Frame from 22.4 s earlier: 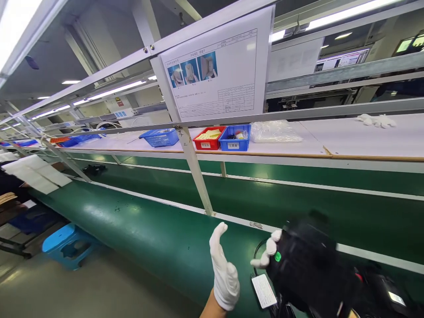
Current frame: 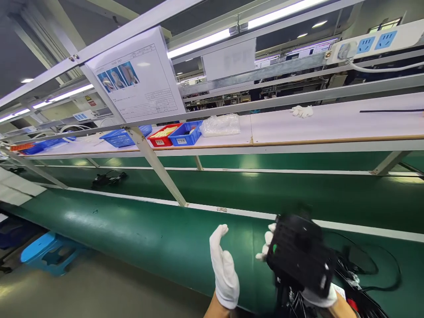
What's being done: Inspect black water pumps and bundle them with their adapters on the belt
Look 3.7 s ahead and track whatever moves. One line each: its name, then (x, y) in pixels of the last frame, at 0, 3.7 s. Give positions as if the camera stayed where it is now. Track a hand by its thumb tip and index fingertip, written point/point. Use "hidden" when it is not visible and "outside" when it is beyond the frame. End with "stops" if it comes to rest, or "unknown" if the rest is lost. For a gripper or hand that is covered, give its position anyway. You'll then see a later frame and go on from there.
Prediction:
black power adapter with coiled cable: (338, 292) (299, 188)

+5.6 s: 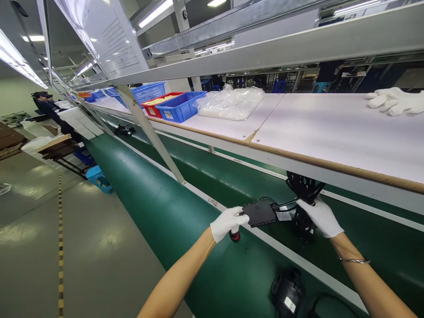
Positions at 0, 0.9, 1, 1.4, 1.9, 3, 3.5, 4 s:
black power adapter with coiled cable: (262, 213) (231, 198) (229, 198) (229, 193) (222, 188) (210, 175) (207, 157) (210, 171)
left hand: (250, 218)/(252, 213) (212, 195)/(216, 193) (214, 195)/(214, 196) (214, 184)/(210, 190) (207, 179)/(205, 184) (197, 174)/(199, 171) (199, 155)/(200, 157) (198, 172)/(195, 172)
right hand: (295, 198)/(296, 196) (259, 191)/(265, 192) (257, 190)/(263, 191) (257, 187)/(263, 188) (249, 181)/(254, 181) (232, 172)/(239, 173) (220, 168)/(222, 170) (212, 180)/(215, 178)

